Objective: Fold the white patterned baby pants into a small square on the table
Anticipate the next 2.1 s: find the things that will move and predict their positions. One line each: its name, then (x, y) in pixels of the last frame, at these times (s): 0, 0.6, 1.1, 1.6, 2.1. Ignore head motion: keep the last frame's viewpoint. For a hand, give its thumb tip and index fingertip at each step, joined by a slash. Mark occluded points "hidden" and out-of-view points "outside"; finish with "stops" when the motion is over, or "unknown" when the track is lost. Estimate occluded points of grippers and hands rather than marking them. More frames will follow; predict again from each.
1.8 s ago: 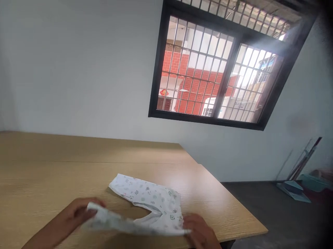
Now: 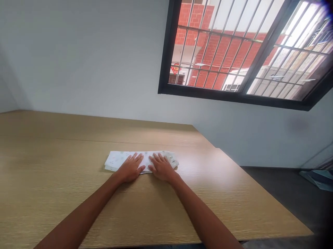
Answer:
white patterned baby pants: (141, 161) (145, 167) stops
left hand: (144, 165)/(144, 155) (152, 169)/(155, 168) (149, 172)/(150, 159) (132, 163)/(127, 154) (138, 165)/(136, 155)
right hand: (149, 165)/(150, 156) (146, 161)/(145, 156) (146, 166)/(148, 157) (158, 161)/(160, 155) (158, 160)/(159, 154)

